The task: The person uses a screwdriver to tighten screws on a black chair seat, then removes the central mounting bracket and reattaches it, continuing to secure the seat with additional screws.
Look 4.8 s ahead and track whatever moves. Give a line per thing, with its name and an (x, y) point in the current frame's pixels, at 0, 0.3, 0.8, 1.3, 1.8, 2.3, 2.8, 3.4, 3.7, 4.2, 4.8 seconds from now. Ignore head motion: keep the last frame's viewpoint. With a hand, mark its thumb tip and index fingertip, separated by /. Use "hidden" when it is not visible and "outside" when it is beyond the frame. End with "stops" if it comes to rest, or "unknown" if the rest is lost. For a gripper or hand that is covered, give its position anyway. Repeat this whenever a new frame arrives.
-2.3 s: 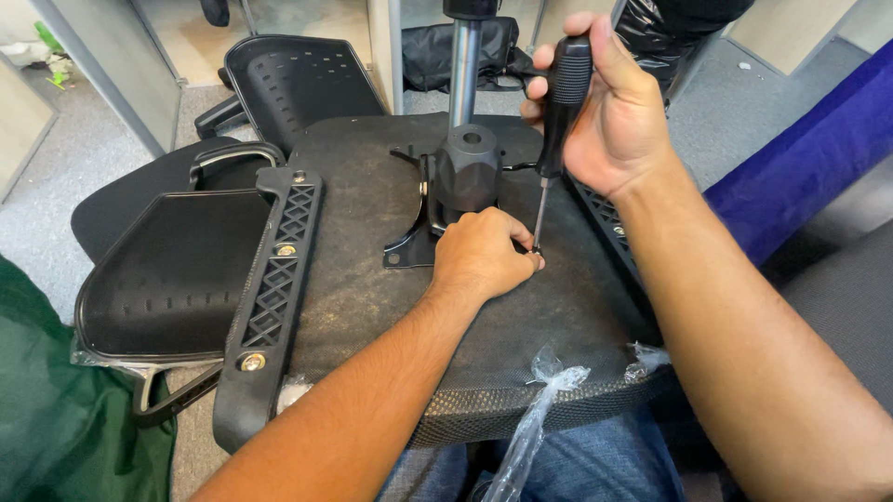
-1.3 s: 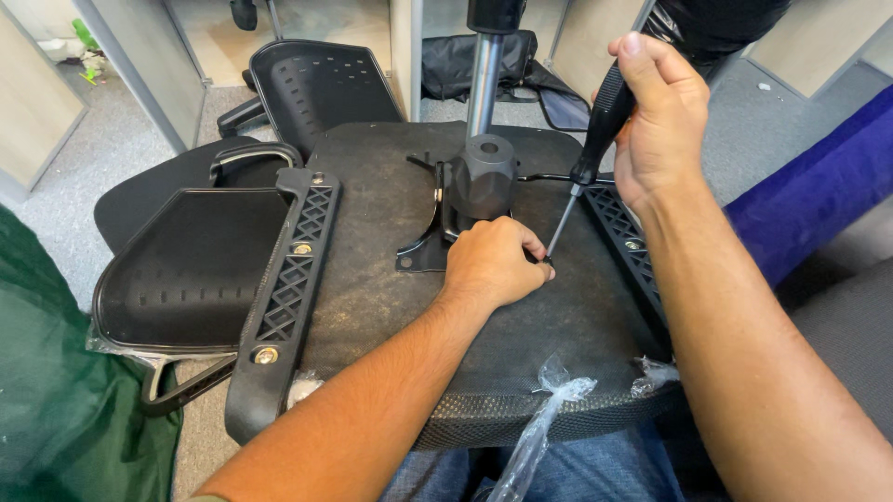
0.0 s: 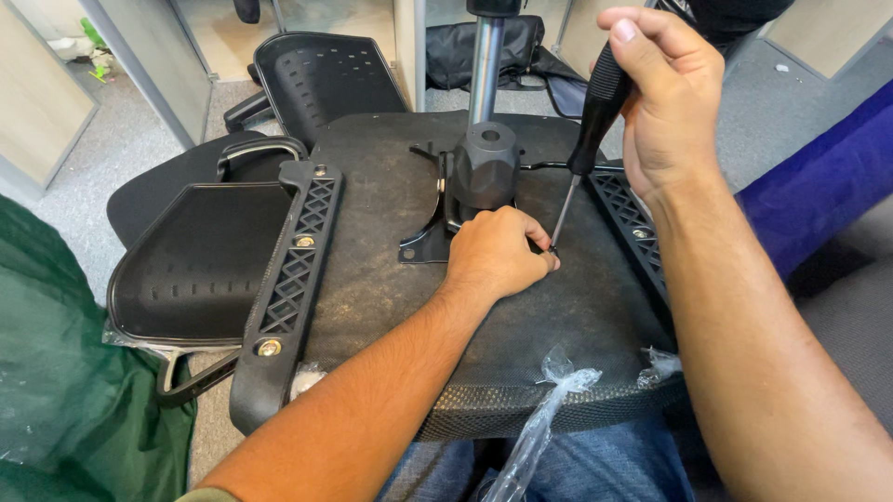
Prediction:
right hand: (625, 29)/(608, 23) (676, 16)/(628, 23) (681, 16)/(633, 27) (654, 22)/(615, 18) (662, 23)/(624, 12) (654, 22)/(619, 18) (645, 12)/(610, 24) (618, 20)/(597, 21) (639, 20)/(603, 23) (625, 16)/(585, 28) (629, 21)/(598, 34)

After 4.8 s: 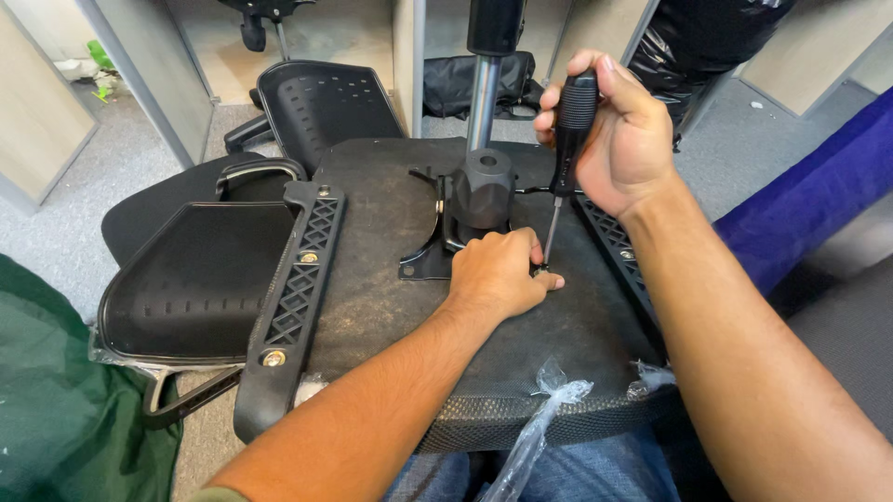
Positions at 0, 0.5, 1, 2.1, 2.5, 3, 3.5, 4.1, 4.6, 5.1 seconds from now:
black-handled screwdriver: (568, 156) (578, 154) (566, 155) (582, 153) (572, 152) (561, 154) (577, 154) (574, 156) (786, 121) (824, 220)
left hand: (557, 283)/(530, 271) (553, 277)/(533, 274) (551, 278)/(535, 277) (543, 279)/(540, 267) (550, 279)/(535, 273) (563, 275)/(529, 264) (539, 276)/(541, 267) (555, 278)/(531, 271) (557, 276)/(531, 270) (555, 269)/(525, 269)
right hand: (607, 65)/(580, 75) (634, 46)/(597, 66) (611, 59)/(578, 64) (628, 63)/(599, 58) (616, 60)/(582, 63) (611, 58)/(562, 68) (637, 59)/(592, 63) (600, 73)/(593, 59) (800, 66)/(791, 56) unknown

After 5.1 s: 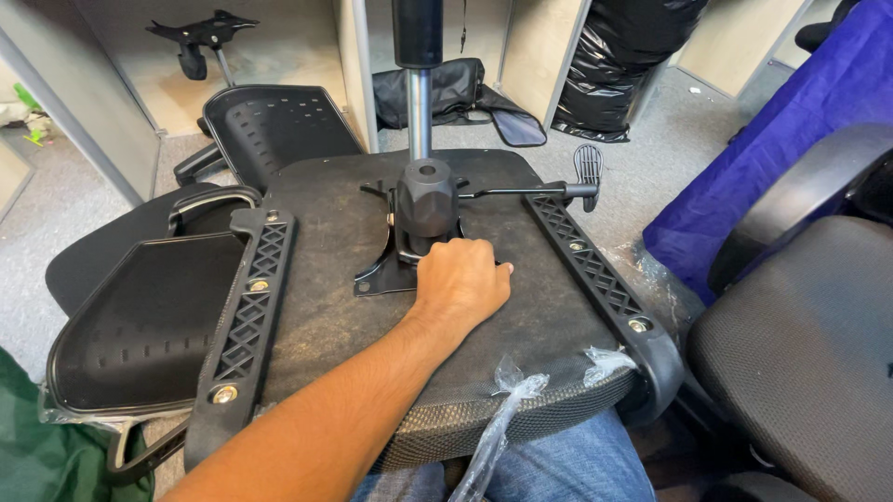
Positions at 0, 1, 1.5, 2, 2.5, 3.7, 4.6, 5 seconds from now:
black-handled screwdriver: (732, 198) (809, 350) stops
left hand: (509, 270)/(481, 273) (512, 291)/(478, 288) (455, 211)/(386, 163) (464, 231)/(433, 192) (464, 229)/(436, 190) (467, 229)/(431, 192) (466, 230)/(427, 194) (475, 218)/(421, 177)

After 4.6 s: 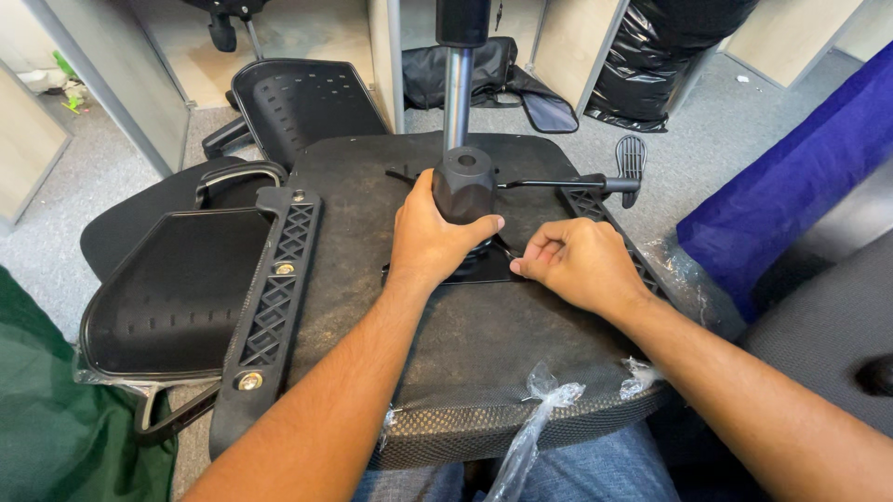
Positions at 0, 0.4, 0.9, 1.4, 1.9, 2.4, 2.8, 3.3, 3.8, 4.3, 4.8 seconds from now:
silver screw with washer: hidden (524, 270) (526, 268) (528, 265) (523, 271) (524, 270) (524, 269) (521, 266) (524, 267) (525, 262) (555, 262)
left hand: (498, 223)/(458, 182) (509, 212)/(453, 164) (506, 211)/(455, 163) (503, 211)/(453, 163) (501, 210)/(454, 163) (501, 211)/(454, 163) (500, 210)/(455, 163) (500, 210)/(454, 162) (499, 211)/(454, 163) (490, 206)/(447, 153) (485, 201)/(449, 160)
right hand: (517, 268)/(534, 262) (528, 274)/(525, 263) (517, 271)/(528, 260) (522, 272)/(512, 249) (524, 270)/(524, 263) (515, 271)/(533, 260) (524, 269)/(516, 252) (527, 266)/(531, 260) (535, 262)/(529, 254) (532, 274)/(528, 253) (538, 278)/(544, 269)

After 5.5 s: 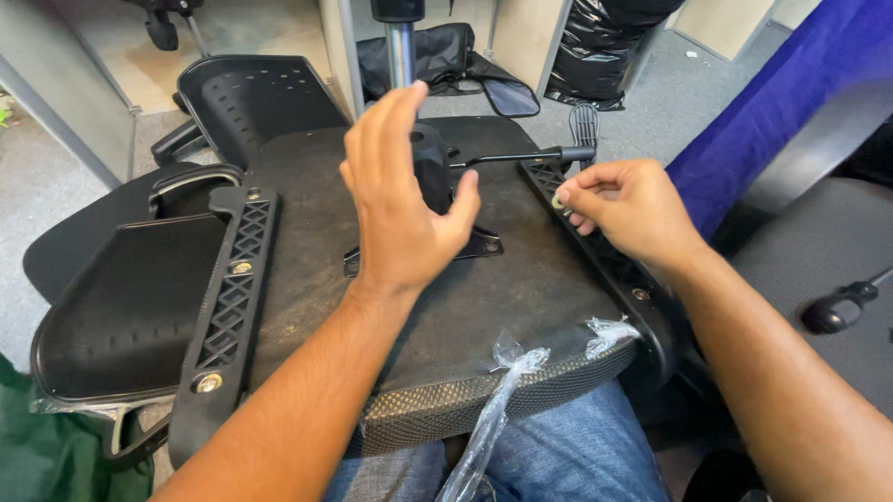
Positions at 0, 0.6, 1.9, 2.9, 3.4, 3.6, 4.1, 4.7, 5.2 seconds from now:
black chair mounting bracket with gas cylinder: (430, 167) (430, 167) (430, 167) (408, 172) (415, 173) (413, 171) (415, 172) (416, 169) (433, 175)
silver screw with washer: (560, 201) (874, 262) outside hidden hidden hidden hidden hidden hidden
left hand: (472, 185)/(418, 95) (570, 263)/(560, 156) (541, 258)/(550, 194) (442, 219)/(394, 169) (435, 221)/(395, 174) (430, 219)/(395, 174) (432, 219)/(389, 173) (433, 214)/(385, 175) (432, 225)/(399, 187)
right hand: (566, 196)/(563, 199) (886, 252)/(882, 259) outside (680, 214)/(679, 202) (532, 248)/(527, 239) (533, 240)/(531, 234) (484, 258)/(471, 176) (439, 270)/(430, 213) (438, 278)/(423, 198)

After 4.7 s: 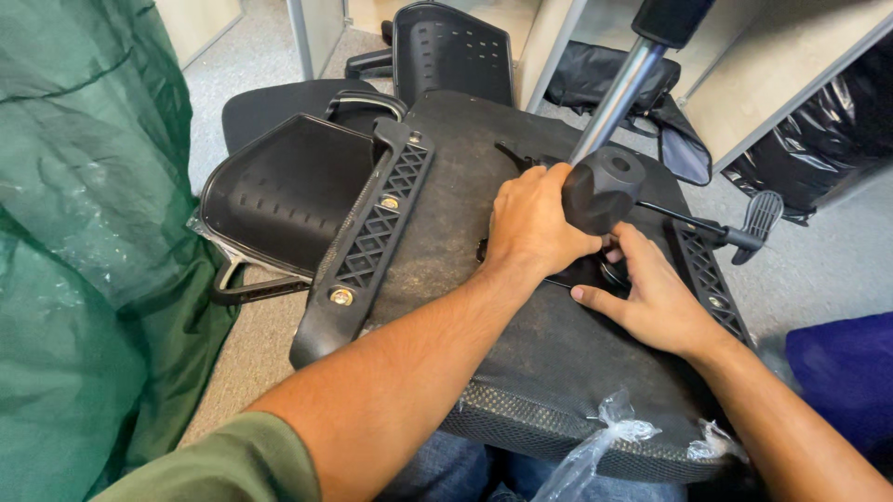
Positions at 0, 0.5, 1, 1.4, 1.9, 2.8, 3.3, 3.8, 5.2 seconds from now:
black chair mounting bracket with gas cylinder: (601, 190) (612, 203) (622, 223) (630, 224) (631, 227) (610, 222) (610, 222) (630, 212) (745, 170)
left hand: (599, 242)/(571, 181) (600, 254)/(583, 200) (595, 279)/(592, 218) (615, 286)/(624, 191) (615, 289)/(636, 185) (584, 305)/(603, 188) (595, 297)/(605, 217) (605, 286)/(613, 202) (661, 165)/(684, 144)
right hand: (574, 296)/(593, 238) (563, 302)/(593, 220) (594, 296)/(615, 234) (584, 292)/(612, 218) (584, 285)/(619, 206) (642, 192)/(646, 170) (698, 118)/(629, 136) (697, 179)/(647, 178) (745, 139)/(767, 122)

